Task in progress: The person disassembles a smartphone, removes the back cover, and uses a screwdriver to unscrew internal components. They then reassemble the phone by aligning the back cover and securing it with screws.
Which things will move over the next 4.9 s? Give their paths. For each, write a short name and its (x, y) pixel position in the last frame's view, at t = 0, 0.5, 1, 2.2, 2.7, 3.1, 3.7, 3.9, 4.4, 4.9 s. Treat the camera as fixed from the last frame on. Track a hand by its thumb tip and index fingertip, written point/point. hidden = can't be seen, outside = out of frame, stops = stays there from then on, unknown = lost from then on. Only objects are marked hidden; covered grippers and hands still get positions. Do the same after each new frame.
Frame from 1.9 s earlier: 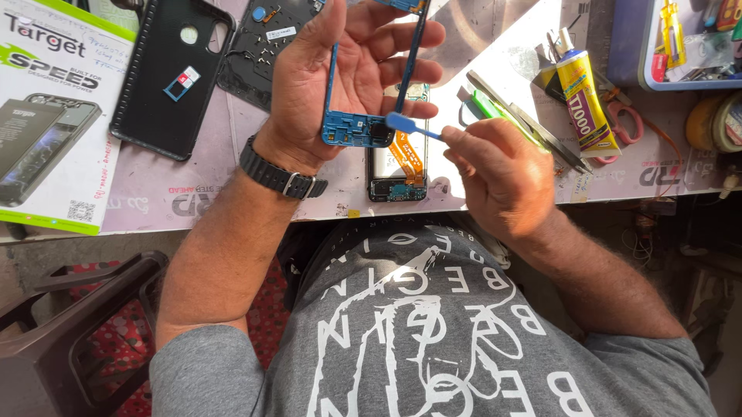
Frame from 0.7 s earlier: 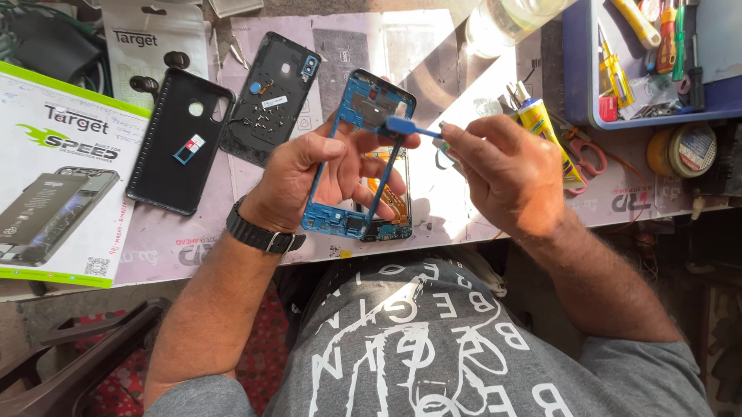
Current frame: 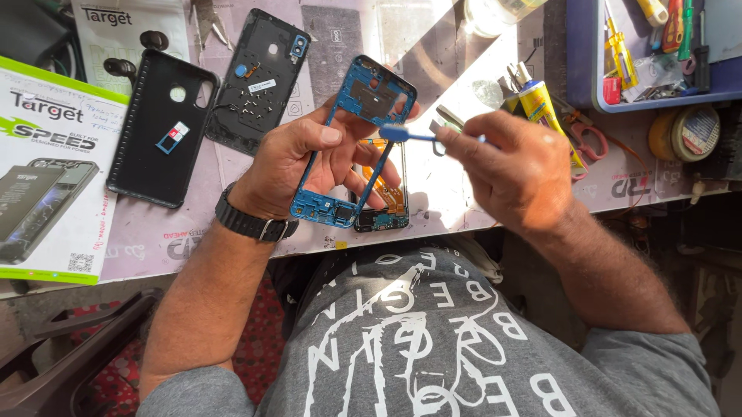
blue phone midframe: (352, 142) (355, 141) (355, 153) (342, 144) (341, 145) (336, 136) (335, 132) (331, 136) (321, 136) (313, 134)
blue toothbrush: (452, 141) (473, 125) (446, 110) (436, 140) (440, 137) (349, 206) (373, 210) (378, 214) (416, 212) (450, 211)
left hand: (331, 135)/(391, 95) (333, 137)/(392, 98) (339, 135)/(401, 104) (322, 101)/(390, 102) (329, 124)/(388, 100) (316, 94)/(380, 93) (307, 90)/(375, 85) (303, 88)/(370, 84) (289, 91)/(356, 86) (267, 92)/(347, 78)
right hand: (458, 148)/(438, 131) (463, 133)/(470, 120) (447, 119)/(434, 98) (440, 148)/(432, 130) (450, 131)/(441, 122) (367, 200)/(342, 191) (388, 209)/(370, 201) (391, 213)/(375, 204) (421, 212)/(406, 200) (454, 218)/(453, 202)

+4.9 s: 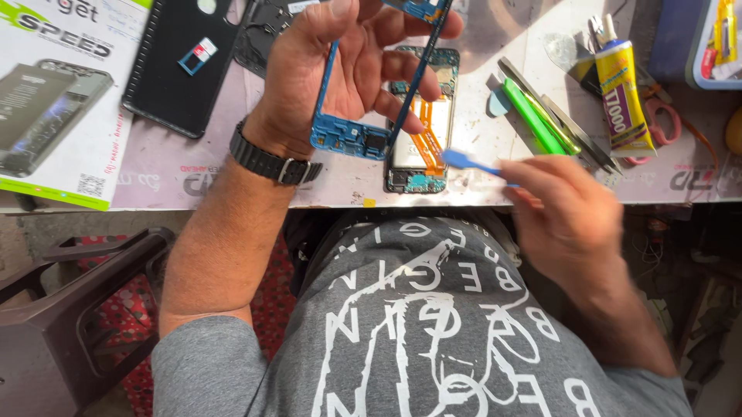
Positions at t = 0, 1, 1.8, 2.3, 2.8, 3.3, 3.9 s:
blue phone midframe: (377, 70) (380, 64) (387, 56) (418, 49) (440, 31) (432, 42) (434, 46)
blue toothbrush: (514, 180) (577, 116) stops
left hand: (339, 4)/(425, 7) outside (339, 52)/outside (402, 37)/outside (404, 31)/outside (406, 32)/outside (412, 31)/outside
right hand: (507, 191)/(514, 172) (439, 162)/(469, 134) (374, 179)/(431, 108) (458, 167)/(444, 99) (513, 99)/(444, 91) (498, 92)/(439, 96) (495, 95)/(441, 99)

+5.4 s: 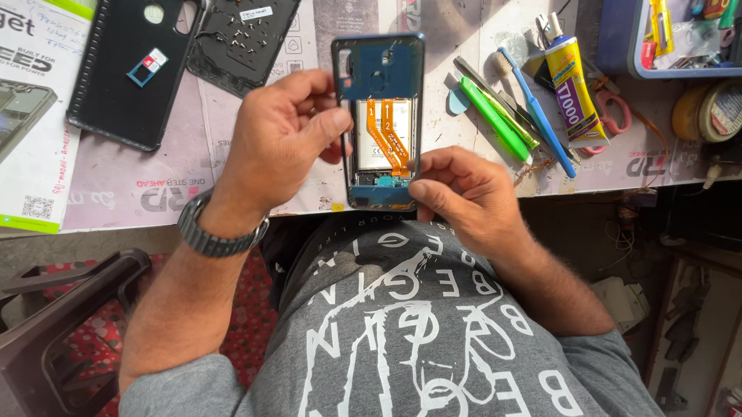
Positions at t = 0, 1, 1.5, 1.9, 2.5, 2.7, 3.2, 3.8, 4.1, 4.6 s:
left hand: (345, 113)/(353, 93) (355, 130)/(344, 81) (353, 131)/(341, 84) (349, 140)/(342, 91) (353, 121)/(336, 119) (351, 125)/(335, 123) (356, 125)/(343, 114) (337, 104)/(323, 87) (341, 108)/(327, 88) (344, 103)/(327, 84)
right hand: (422, 189)/(414, 173) (407, 176)/(421, 118) (412, 163)/(427, 106) (410, 157)/(422, 108) (410, 149)/(420, 127) (413, 150)/(424, 125) (400, 83)/(401, 66) outside outside outside

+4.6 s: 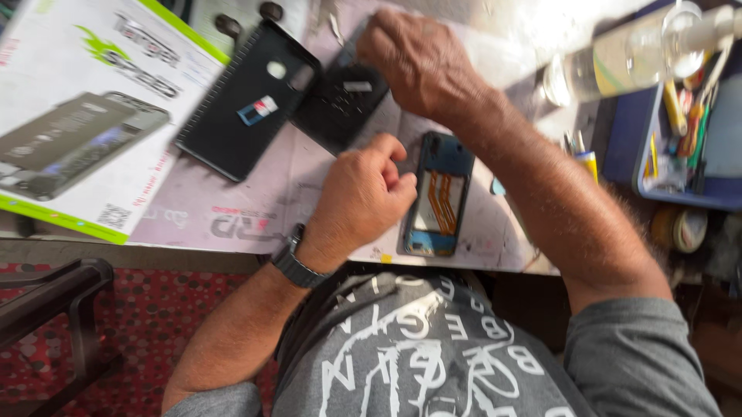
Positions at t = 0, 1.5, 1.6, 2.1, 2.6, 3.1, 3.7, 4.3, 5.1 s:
blue fingerprint sensor with flex cable: hidden (455, 194) (455, 192) (446, 151) (439, 154) (439, 157) (437, 157) (436, 162) (437, 166)
left hand: (412, 176)/(399, 157) (447, 205)/(450, 194) (448, 203)/(451, 191) (434, 169)/(434, 150) (428, 166)/(430, 148) (432, 166)/(433, 154) (430, 166)/(430, 154) (424, 170)/(425, 150) (427, 170)/(424, 171)
right hand: (373, 50)/(371, 47) (471, 202)/(464, 186) (464, 202)/(465, 180) (447, 210)/(459, 157) (442, 196)/(453, 162) (442, 190)/(452, 165) (441, 194)/(453, 170) (443, 194)/(453, 169) (440, 200)/(451, 176)

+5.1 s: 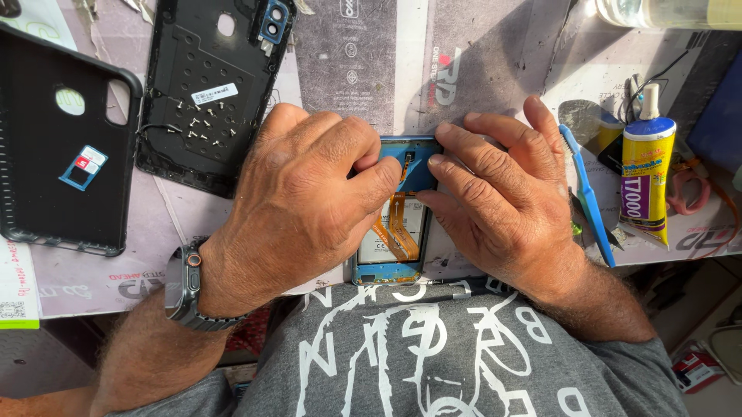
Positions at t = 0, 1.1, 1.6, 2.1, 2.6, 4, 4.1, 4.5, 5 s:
blue phone midframe: (395, 211) (409, 238) (405, 225) (401, 213) (418, 259) (405, 232) (412, 225) (418, 208) (413, 227)
opened smartphone with orange flex cables: (395, 214) (408, 237) (405, 224) (402, 213) (418, 259) (405, 236) (410, 230) (416, 209) (412, 226)
blue fingerprint sensor with flex cable: (403, 175) (421, 196) stops
left hand: (388, 179)/(381, 185) (387, 315)/(378, 276) (376, 288)/(365, 274) (376, 290)/(364, 282) (390, 211)/(366, 147) (401, 179)/(394, 180) (404, 188)/(403, 166) (389, 198)/(387, 189) (389, 208)/(392, 195)
right hand: (421, 197)/(437, 168) (459, 167)/(461, 136) unknown

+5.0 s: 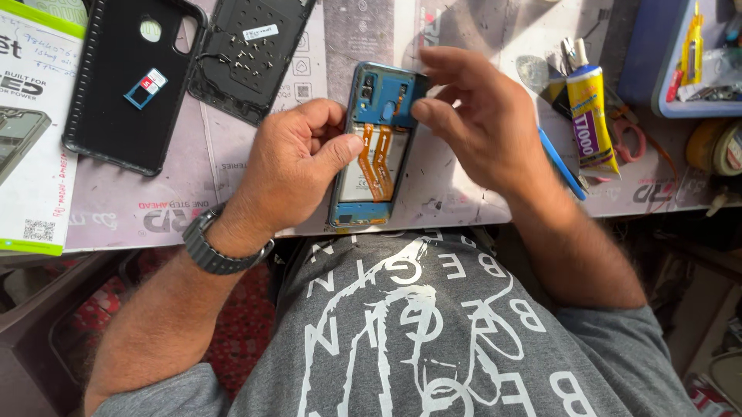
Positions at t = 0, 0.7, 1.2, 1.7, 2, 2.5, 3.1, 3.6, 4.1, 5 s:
blue phone midframe: (376, 146) (389, 128) (418, 159) (412, 165) (411, 169) (437, 191) (409, 254) (380, 215) (344, 201) (357, 205)
opened smartphone with orange flex cables: (376, 149) (387, 136) (414, 156) (407, 159) (406, 161) (437, 188) (410, 248) (380, 219) (343, 198) (357, 199)
left hand: (359, 139)/(361, 135) (379, 150)/(363, 153) (388, 187)/(385, 184) (395, 186)/(386, 186) (392, 189)/(386, 195) (422, 210)/(419, 192) (409, 276)/(400, 248) (329, 227)/(344, 193) (330, 212)/(320, 196) (322, 215)/(323, 200)
right hand: (412, 112)/(423, 55) (447, 140)/(472, 82) (419, 161)/(426, 135) (417, 172)/(422, 149) (418, 173)/(423, 155) (449, 192)/(442, 165) (435, 255)/(439, 225) (397, 222)/(405, 203) (371, 208)/(363, 189) (386, 211)/(386, 186)

